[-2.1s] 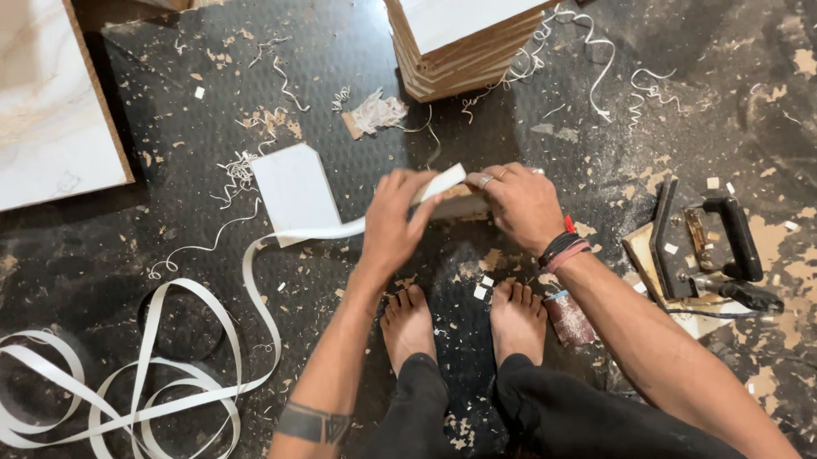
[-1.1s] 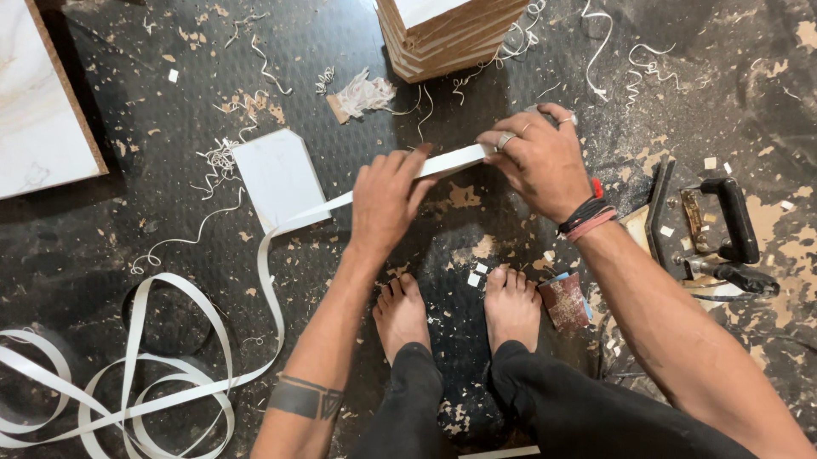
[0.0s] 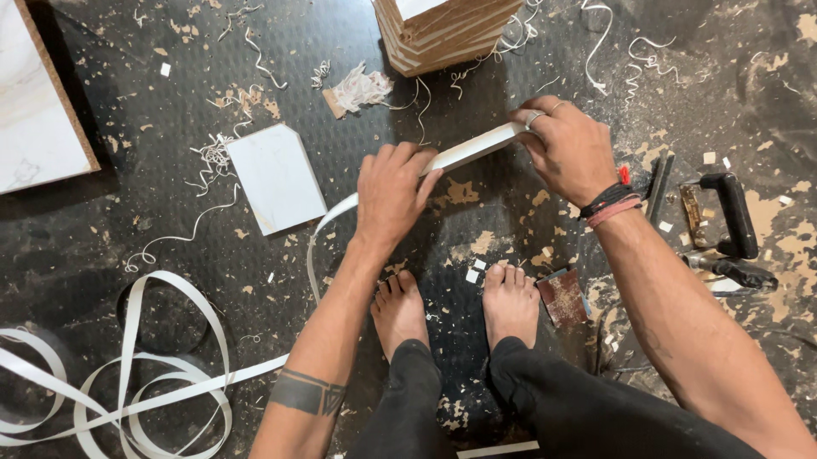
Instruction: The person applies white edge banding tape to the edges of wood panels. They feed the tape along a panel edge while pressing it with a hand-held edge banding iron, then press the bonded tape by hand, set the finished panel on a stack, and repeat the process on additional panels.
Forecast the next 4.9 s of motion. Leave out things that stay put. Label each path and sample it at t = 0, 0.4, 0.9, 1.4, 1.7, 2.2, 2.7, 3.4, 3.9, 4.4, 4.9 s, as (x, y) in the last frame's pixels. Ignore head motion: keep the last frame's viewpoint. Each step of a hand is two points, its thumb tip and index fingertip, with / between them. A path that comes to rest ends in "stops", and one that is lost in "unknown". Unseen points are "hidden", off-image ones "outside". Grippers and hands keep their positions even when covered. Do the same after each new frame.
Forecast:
small white-faced wood panel: (462, 158) (468, 156) (476, 150) (477, 150) (477, 151) (475, 151) (479, 154) (476, 156) (471, 150) (436, 170) (432, 169)
long white edge banding tape: (345, 205) (353, 195) (371, 193) (372, 188) (371, 190) (370, 192) (374, 195) (371, 197) (372, 191) (340, 207) (333, 207)
old black-handled iron: (700, 221) (700, 221) (700, 221) (700, 221) (700, 221) (700, 221) (707, 231) (630, 182) (542, 122) (465, 146) (509, 132)
left hand: (438, 172)/(430, 155) (445, 167)/(449, 139) (465, 162)/(472, 148) (466, 159)/(471, 146) (467, 160)/(469, 148) (466, 160)/(468, 151) (465, 164)/(465, 157) (462, 167)/(465, 159) (462, 155)/(462, 146) (430, 178)/(422, 173) (420, 180)/(413, 176)
right hand: (520, 135)/(514, 117) (523, 139)/(514, 119) (533, 138)/(521, 118) (519, 140)/(519, 119) (518, 140)/(518, 121) (626, 113)/(634, 93) (699, 173)/(707, 196) (633, 118)/(642, 148) (536, 50)/(582, 65) (456, 80)/(503, 89) (511, 63)/(550, 66)

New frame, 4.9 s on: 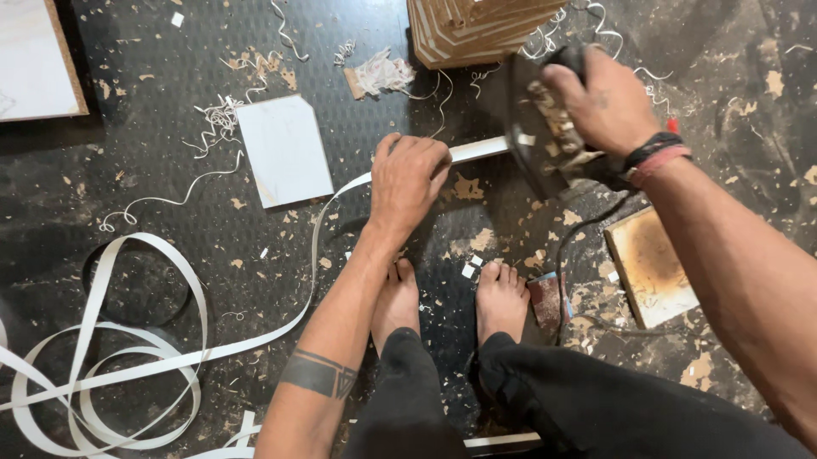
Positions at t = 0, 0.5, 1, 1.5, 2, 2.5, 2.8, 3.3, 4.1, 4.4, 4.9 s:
small white-faced wood panel: (460, 157) (452, 165) (436, 166) (441, 167) (443, 167) (455, 165) (463, 161) (486, 153) (486, 155) (480, 156) (493, 146)
long white edge banding tape: (357, 181) (356, 182) (340, 193) (345, 192) (350, 179) (355, 179) (357, 178) (361, 180) (373, 178) stops
old black-handled iron: (557, 125) (494, 140) (476, 144) (485, 144) (490, 144) (506, 144) (538, 137) (638, 191) (677, 224) stops
left hand: (446, 166)/(441, 161) (447, 170)/(441, 158) (428, 159)/(420, 158) (432, 159)/(420, 164) (436, 159)/(432, 151) (445, 169)/(441, 161) (447, 167)/(450, 156) (454, 160)/(447, 154) (461, 163)/(460, 158) stops
right hand: (547, 69)/(577, 78) (478, 97)/(509, 98) (455, 101)/(492, 103) (466, 106)/(500, 104) (470, 104)/(504, 102) (485, 109)/(519, 99) (522, 98)/(562, 91) (640, 144)/(658, 145) (525, 159)/(530, 128) (516, 155)/(518, 137) (443, 119)/(462, 125)

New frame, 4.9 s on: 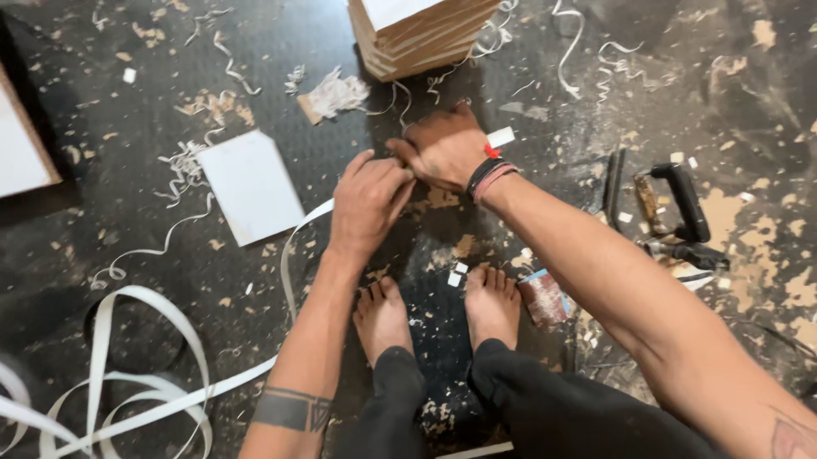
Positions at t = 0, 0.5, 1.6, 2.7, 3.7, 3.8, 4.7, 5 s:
small white-faced wood panel: (444, 161) (439, 170) (431, 183) (428, 186) (444, 192) stops
left hand: (412, 187)/(405, 183) (412, 183)/(406, 179) (422, 168)/(407, 150) (416, 199)/(405, 185) (418, 205)/(414, 189) stops
right hand: (389, 140)/(413, 142) (453, 117)/(482, 135) (435, 194)/(449, 169) (437, 140)/(461, 131) (495, 111)/(491, 108) (505, 112)/(492, 121) (514, 164)/(525, 166) (502, 163)/(517, 167)

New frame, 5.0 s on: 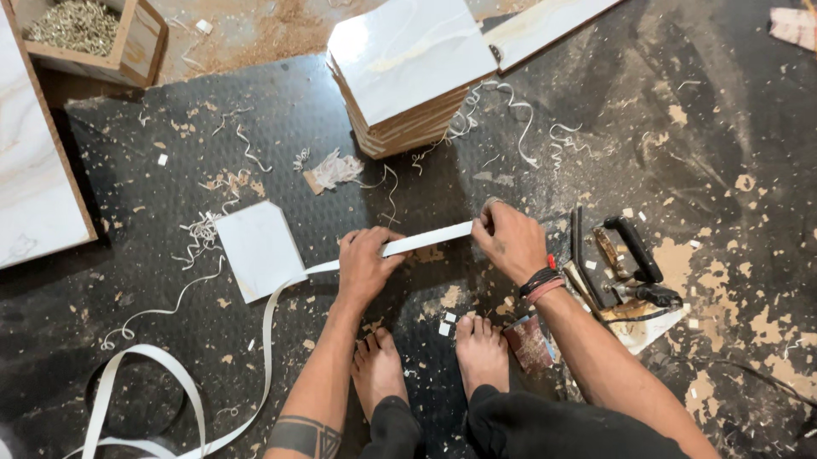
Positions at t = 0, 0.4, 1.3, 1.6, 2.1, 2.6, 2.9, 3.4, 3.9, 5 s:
small white-faced wood panel: (426, 244) (425, 245) (419, 248) (423, 246) (424, 248) (428, 225) (426, 232) (425, 222) stops
long white edge banding tape: (324, 266) (323, 269) (328, 267) (325, 266) (327, 270) (315, 286) (304, 299) (285, 312) (293, 320) (317, 269)
old black-handled iron: (614, 258) (614, 258) (614, 258) (614, 258) (614, 258) (614, 258) (614, 258) (614, 258) (614, 258) (536, 245)
left hand: (405, 253)/(400, 243) (406, 256)/(402, 245) (408, 260)/(400, 244) (404, 260)/(396, 242) (403, 260)/(397, 248) (428, 228)/(418, 214) (426, 238)/(416, 220) (405, 222)/(398, 207) (406, 220)/(400, 209) (409, 223)/(404, 213)
right hand: (474, 220)/(488, 223) (491, 213)/(487, 216) (420, 225)/(428, 209) (393, 224)/(402, 190) (447, 185)/(450, 189) (446, 226)/(437, 213) (445, 231)/(443, 216) (445, 243)/(473, 191) (439, 254)/(448, 208) (561, 196)/(553, 212)

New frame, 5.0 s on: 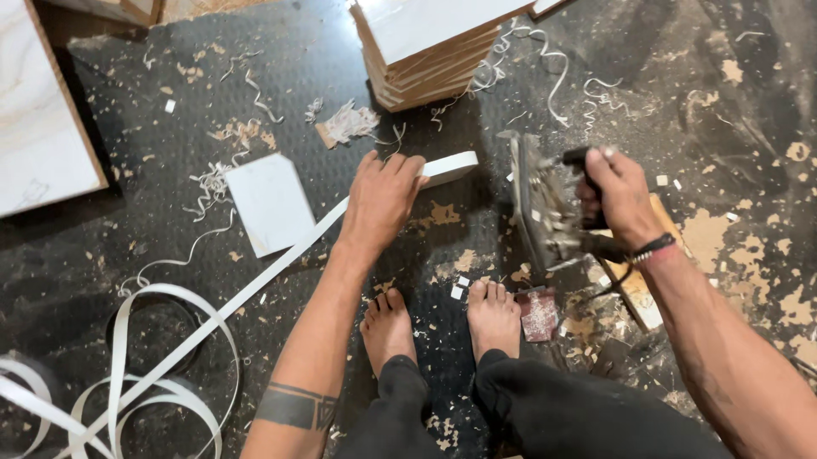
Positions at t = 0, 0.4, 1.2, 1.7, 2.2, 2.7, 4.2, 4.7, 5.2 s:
small white-faced wood panel: (444, 173) (445, 171) (451, 171) (446, 174) (430, 181) (409, 190) (407, 194) (416, 182) (430, 180)
long white edge banding tape: (327, 221) (331, 219) (341, 210) (340, 213) (326, 227) (314, 241) (313, 242) (299, 321) (302, 315)
old black-handled iron: (559, 204) (520, 172) (526, 173) (503, 165) (479, 172) (453, 177) (447, 178) (443, 179) (477, 166)
left hand: (424, 176)/(418, 165) (427, 175)/(422, 166) (429, 171)/(426, 166) (430, 172)/(424, 168) (423, 177)/(414, 167) (399, 179)/(396, 175) (391, 184)/(383, 170) (411, 193)/(407, 166) (406, 192)/(409, 171)
right hand: (591, 151)/(580, 169) (546, 99)/(537, 130) (553, 101)/(545, 134) (495, 111)/(514, 113) (454, 120)/(500, 120) (423, 128)/(466, 124) (415, 128)/(457, 123) (413, 132)/(454, 128) (462, 111)/(484, 112)

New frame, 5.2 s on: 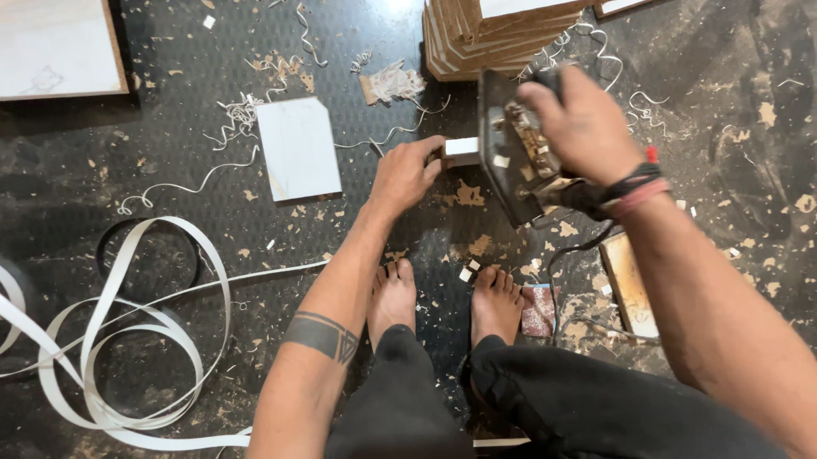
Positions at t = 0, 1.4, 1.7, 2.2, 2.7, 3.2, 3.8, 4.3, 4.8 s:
small white-faced wood panel: (467, 156) (480, 156) (479, 155) (485, 153) (491, 148) (479, 156) (497, 155) (486, 157) (485, 158)
long white edge banding tape: (313, 265) (416, 221) (408, 226) (317, 255) (308, 255) (324, 253) stops
old black-handled iron: (531, 145) (664, 257) (665, 247) stops
left hand: (441, 162)/(448, 141) (457, 161)/(455, 139) (452, 158)/(449, 139) (467, 158)/(462, 139) (466, 151)/(461, 129) (466, 164)/(467, 151) (460, 171)/(463, 140) (484, 182)/(479, 106) (452, 162)/(469, 127)
right hand: (528, 87)/(546, 95) (677, 213)/(686, 228) (680, 200)/(709, 195) (536, 64)/(492, 73) (581, 57)/(513, 55) (501, 122)/(498, 104) (394, 137)/(408, 84) (511, 107)/(502, 125) (509, 105)/(498, 106)

